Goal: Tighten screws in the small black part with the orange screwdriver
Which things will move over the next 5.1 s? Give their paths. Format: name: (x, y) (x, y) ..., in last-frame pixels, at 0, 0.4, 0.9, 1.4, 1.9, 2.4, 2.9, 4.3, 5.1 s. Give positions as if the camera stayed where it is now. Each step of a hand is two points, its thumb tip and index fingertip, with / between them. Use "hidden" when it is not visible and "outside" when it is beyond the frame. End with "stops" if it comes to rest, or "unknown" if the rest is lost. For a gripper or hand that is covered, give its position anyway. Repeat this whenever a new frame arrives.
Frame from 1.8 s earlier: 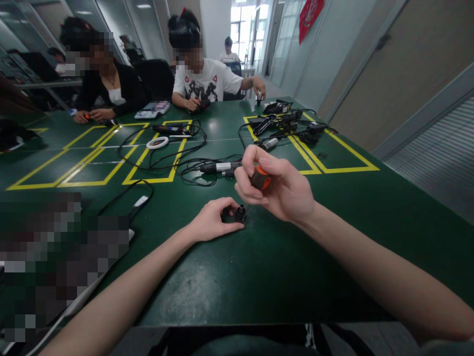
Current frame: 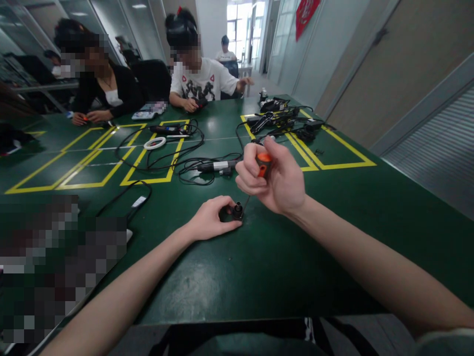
orange and black screwdriver: (261, 166) (253, 180) (246, 172) (240, 175) (237, 182) (251, 175) (252, 175) (259, 165) (251, 173)
left hand: (241, 223)/(234, 216) (244, 224)/(235, 216) (243, 226)/(234, 217) (243, 226)/(236, 216) (242, 226)/(239, 215) stops
right hand: (252, 136)/(259, 167) (249, 149)/(255, 167) (255, 139)/(248, 168) (236, 144)/(234, 171) (233, 149)/(231, 181) (236, 145)/(249, 170) (238, 144)/(250, 164) (241, 129)/(256, 160) (237, 140)/(249, 169)

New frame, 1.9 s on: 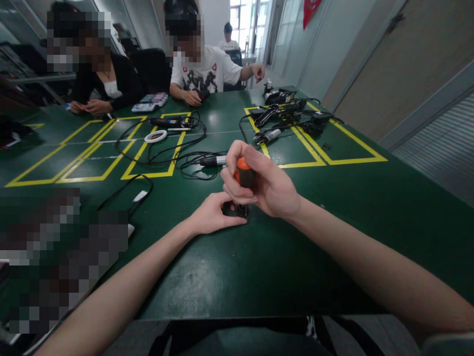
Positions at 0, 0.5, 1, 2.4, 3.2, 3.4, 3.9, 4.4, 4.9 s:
orange and black screwdriver: (245, 176) (260, 168) (260, 168) (267, 158) (260, 166) (269, 164) (265, 167) (259, 171) (267, 175)
right hand: (242, 137)/(238, 174) (245, 135)/(257, 162) (247, 133)/(258, 157) (248, 118)/(265, 152) (245, 129)/(258, 161) (248, 122)/(274, 162) (252, 114)/(268, 160) (227, 156)/(245, 164) (251, 182)/(264, 178)

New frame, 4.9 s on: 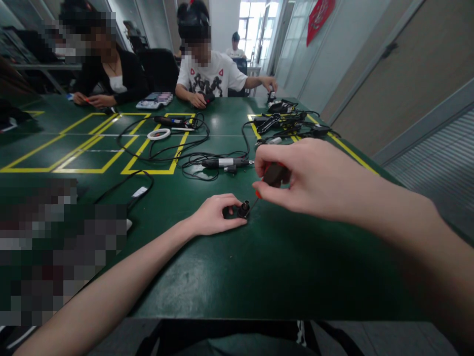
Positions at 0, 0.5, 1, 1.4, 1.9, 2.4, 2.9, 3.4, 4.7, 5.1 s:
orange and black screwdriver: (270, 179) (271, 179) (271, 187) (272, 194) (265, 182) (262, 183) (267, 174) (268, 179) (261, 172) (264, 170)
right hand: (254, 185)/(267, 181) (258, 190)/(261, 186) (258, 199)/(262, 192) (272, 199)/(270, 200) (241, 180)/(237, 189) (241, 174)/(229, 178) (250, 173)/(242, 170) (252, 180)/(257, 182) (242, 170)/(245, 166) (244, 169)/(251, 167)

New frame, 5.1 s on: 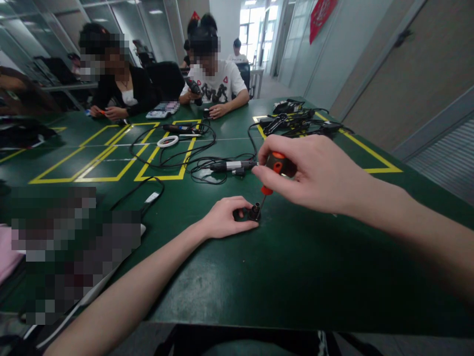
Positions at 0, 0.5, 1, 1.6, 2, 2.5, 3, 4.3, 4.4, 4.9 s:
orange and black screwdriver: (274, 171) (273, 170) (267, 170) (263, 172) (252, 184) (292, 182) (288, 187) (272, 173) (274, 171) (272, 177)
right hand: (253, 171)/(260, 168) (253, 163)/(254, 164) (252, 179)/(253, 171) (254, 190)/(254, 176) (250, 201)/(250, 183) (262, 195)/(255, 197) (260, 202)/(253, 195) (259, 198)/(258, 193) (258, 197)/(262, 186) (253, 201)/(260, 202)

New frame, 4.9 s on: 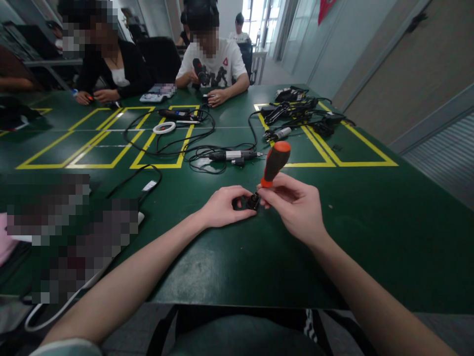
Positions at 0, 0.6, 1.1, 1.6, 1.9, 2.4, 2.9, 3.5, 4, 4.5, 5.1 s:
right hand: (253, 191)/(260, 192) (252, 192)/(258, 189) (253, 191)/(260, 189) (252, 193)/(262, 193) (254, 188)/(256, 188) (256, 187)/(258, 190) (255, 191)/(266, 183) (254, 191)/(260, 187) stops

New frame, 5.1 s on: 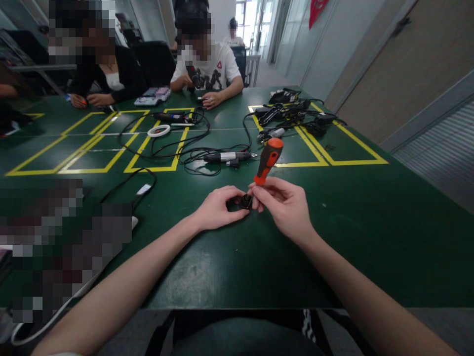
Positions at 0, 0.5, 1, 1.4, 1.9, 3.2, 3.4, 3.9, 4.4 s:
orange and black screwdriver: (267, 164) (269, 173) (263, 168) (262, 175) (267, 172) (265, 164) (264, 167) (271, 166) (265, 164)
right hand: (246, 189)/(251, 189) (245, 192)/(253, 195) (246, 194)/(249, 192) (244, 195)/(249, 196) (243, 194)/(252, 191) (248, 190)/(247, 189) (245, 193)/(250, 187) (245, 191)/(252, 188) (248, 190)/(253, 178)

